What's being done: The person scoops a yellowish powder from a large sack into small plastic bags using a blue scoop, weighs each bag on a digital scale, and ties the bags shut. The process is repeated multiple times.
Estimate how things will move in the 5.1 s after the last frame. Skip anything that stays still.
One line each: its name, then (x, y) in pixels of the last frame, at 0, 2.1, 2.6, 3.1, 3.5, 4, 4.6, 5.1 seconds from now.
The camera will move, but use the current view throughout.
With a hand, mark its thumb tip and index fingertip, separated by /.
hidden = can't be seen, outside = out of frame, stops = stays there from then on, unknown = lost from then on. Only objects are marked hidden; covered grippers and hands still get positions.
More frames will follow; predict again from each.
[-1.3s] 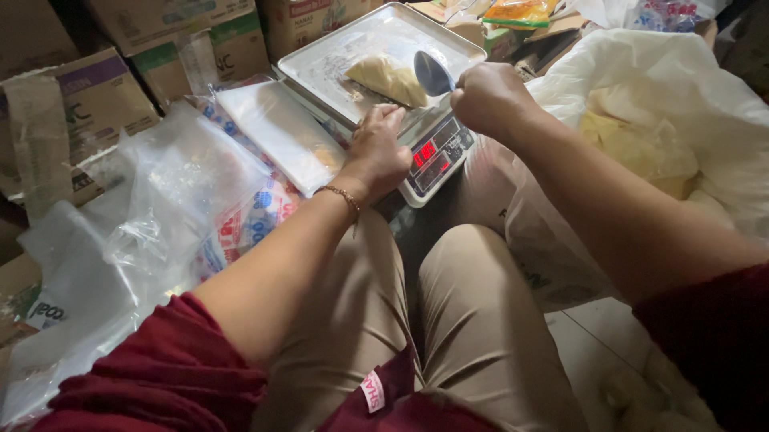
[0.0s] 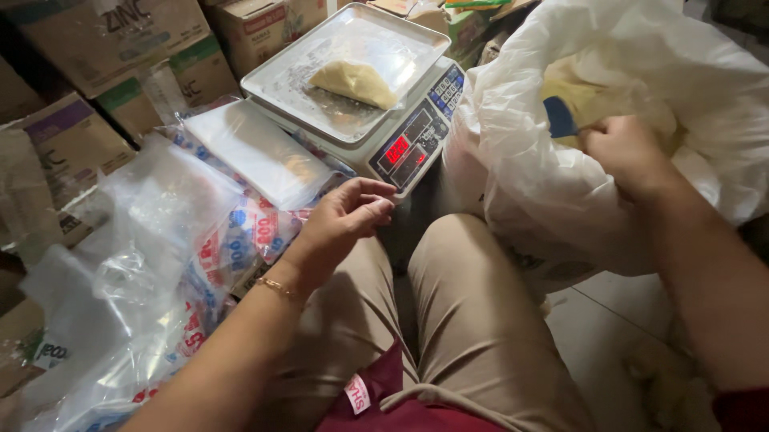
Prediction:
blue plastic scoop: (565, 122) (437, 109) (427, 105) (413, 98) (400, 45) (370, 4) (424, 37) (483, 39)
small clear bag of yellow powder: (354, 83) (354, 83) (343, 69) (333, 65) (319, 70) (356, 53) (358, 79) (340, 75)
left hand: (384, 208)/(391, 195) (291, 28)/(294, 31) (376, 85)/(368, 79) (385, 76)/(375, 80) (379, 32)/(369, 39) (360, 6)/(347, 13) (350, 60)/(336, 47) (356, 95)/(347, 71)
right hand: (583, 138)/(577, 142) (454, 127)/(448, 125) (446, 123)/(436, 115) (439, 111)/(424, 107) (422, 39)/(418, 56) outside/(405, 9) (455, 21)/(448, 32) (528, 30)/(509, 45)

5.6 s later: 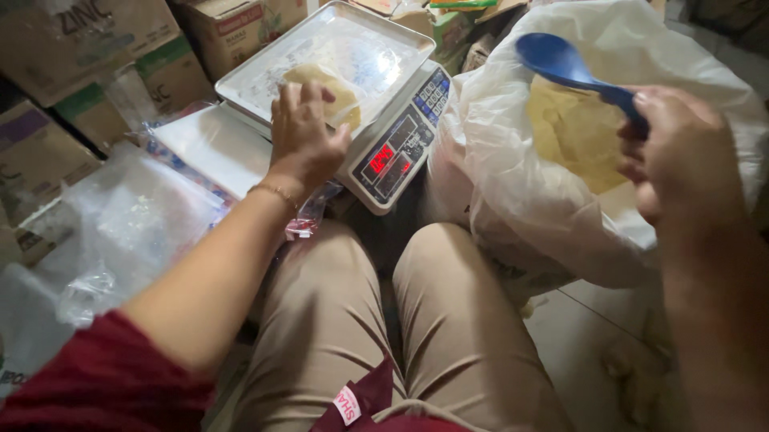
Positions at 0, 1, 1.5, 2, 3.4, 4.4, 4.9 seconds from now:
blue plastic scoop: (586, 79) (534, 149) (606, 110) (493, 84) (382, 112) (428, 151) (392, 132)
left hand: (341, 126)/(325, 97) (363, 238)/(371, 233) (360, 242)/(367, 232) (361, 249)/(364, 234) (356, 248)/(357, 234) stops
right hand: (647, 95)/(632, 96) (546, 146)/(539, 161) (647, 139)/(640, 140) (554, 112)/(543, 120) (415, 114)/(408, 124) (464, 168)/(447, 162) (422, 139)/(409, 144)

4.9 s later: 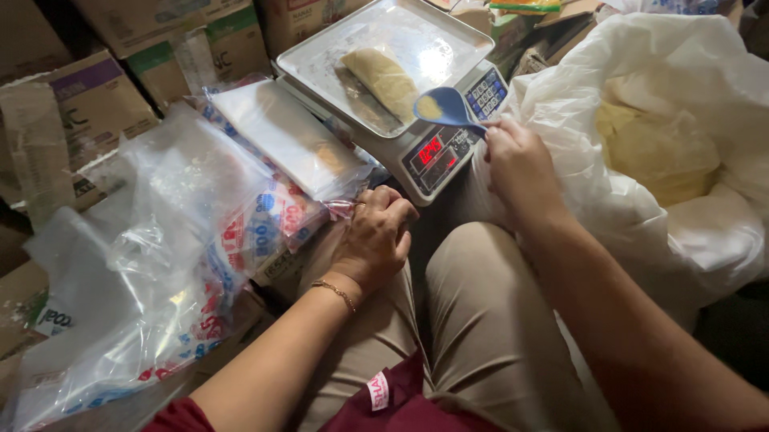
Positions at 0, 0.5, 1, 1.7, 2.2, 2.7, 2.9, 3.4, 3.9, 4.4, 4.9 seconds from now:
blue plastic scoop: (463, 120) (428, 98) (545, 87) hidden hidden hidden hidden hidden hidden hidden hidden
left hand: (407, 233)/(411, 218) (406, 228)/(411, 217) (405, 233)/(409, 217) (421, 186)/(417, 184) (398, 119)/(392, 114) (413, 104)/(385, 115) (414, 101)/(386, 109) (405, 116)/(390, 120) (417, 210)/(405, 208) (418, 215)/(406, 211) (419, 221)/(406, 217)
right hand: (493, 131)/(477, 134) (446, 127)/(447, 113) (598, 113)/(580, 107) (668, 142)/(678, 139) (573, 188)/(556, 171) (438, 145)/(440, 139) (446, 105)/(448, 108) (424, 93)/(419, 87) (394, 96)/(398, 96) (417, 80)/(420, 77) (617, 33)/(617, 30)

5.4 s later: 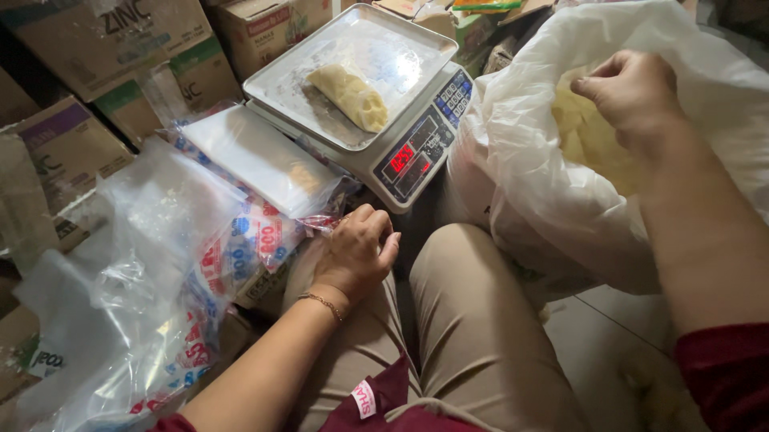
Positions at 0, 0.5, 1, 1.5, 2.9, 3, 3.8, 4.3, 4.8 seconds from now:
small clear bag of yellow powder: (350, 97) (350, 97) (350, 97) (350, 97) (350, 97) (350, 97) (345, 88) (372, 82) (395, 62)
left hand: (397, 237)/(385, 234) (397, 235)/(384, 232) (387, 227)/(383, 222) (387, 226)/(383, 220) (391, 237)/(387, 228) (392, 230)/(389, 220) (369, 111)/(351, 116) (354, 61)/(350, 76) unknown
right hand: (579, 86)/(586, 87) (468, 62)/(459, 56) (379, 104)/(374, 103) (364, 109)/(369, 113) (577, 104)/(575, 103) (580, 104)/(590, 100) (409, 101)/(417, 100) (400, 69)/(407, 73) outside

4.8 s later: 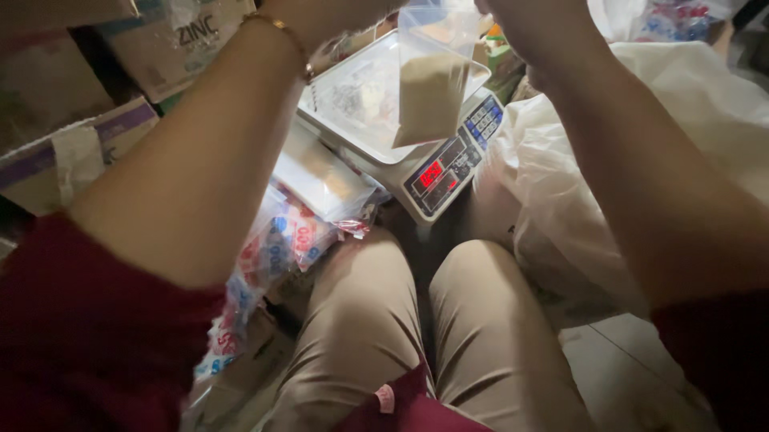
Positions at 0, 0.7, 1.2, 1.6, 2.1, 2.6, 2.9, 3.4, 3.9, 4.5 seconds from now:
small clear bag of yellow powder: (430, 90) (370, 255) (360, 233) (361, 232) (354, 257) (358, 264) (363, 252) stops
right hand: outside/(489, 7) (413, 208)/(418, 223) (392, 195)/(397, 210) (398, 189)/(408, 201) (370, 250)/(358, 211) (354, 241)/(362, 237) (375, 229)/(370, 201) (348, 255)/(351, 231) (345, 255)/(360, 228) (355, 213)/(362, 197)

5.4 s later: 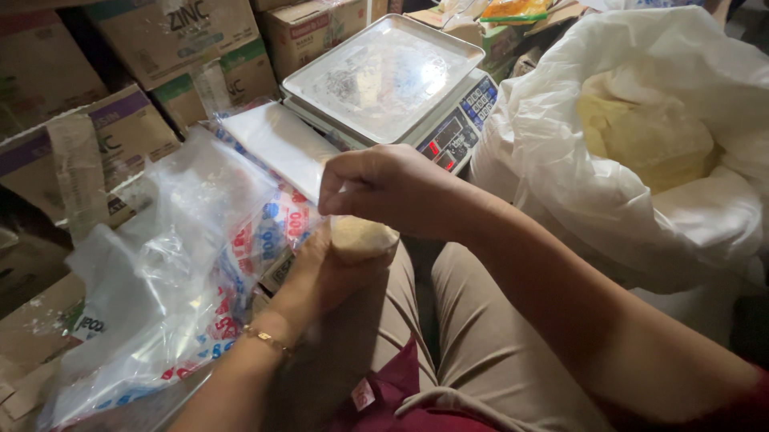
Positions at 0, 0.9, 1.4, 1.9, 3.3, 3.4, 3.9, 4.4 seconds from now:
small clear bag of yellow powder: (361, 236) (369, 265) (374, 268) (414, 280) hidden hidden (368, 257) (392, 250)
left hand: (388, 257)/(370, 231) (381, 251)/(392, 241) (382, 234)/(393, 247) (437, 189)/(443, 209) (441, 212)/(453, 218) (428, 181)/(441, 202) (400, 266)/(397, 229) (406, 241)/(408, 253)
right hand: (339, 206)/(335, 204) (336, 223)/(326, 219) (403, 205)/(386, 192) (415, 255)/(397, 224) (413, 222)/(392, 215) (393, 215)/(386, 197) (367, 234)/(358, 243) (421, 183)/(418, 193)

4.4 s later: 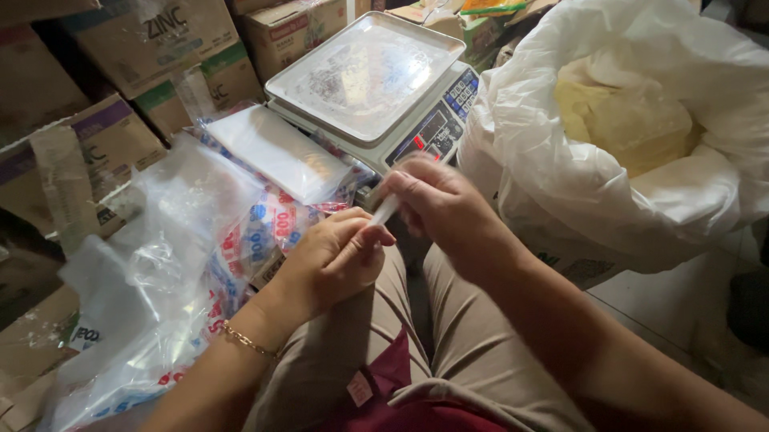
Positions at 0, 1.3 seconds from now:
small clear bag of yellow powder: (367, 246) (542, 203)
left hand: (379, 236)/(385, 248) (455, 109)/(458, 110)
right hand: (390, 177)/(388, 187) (451, 163)/(438, 196)

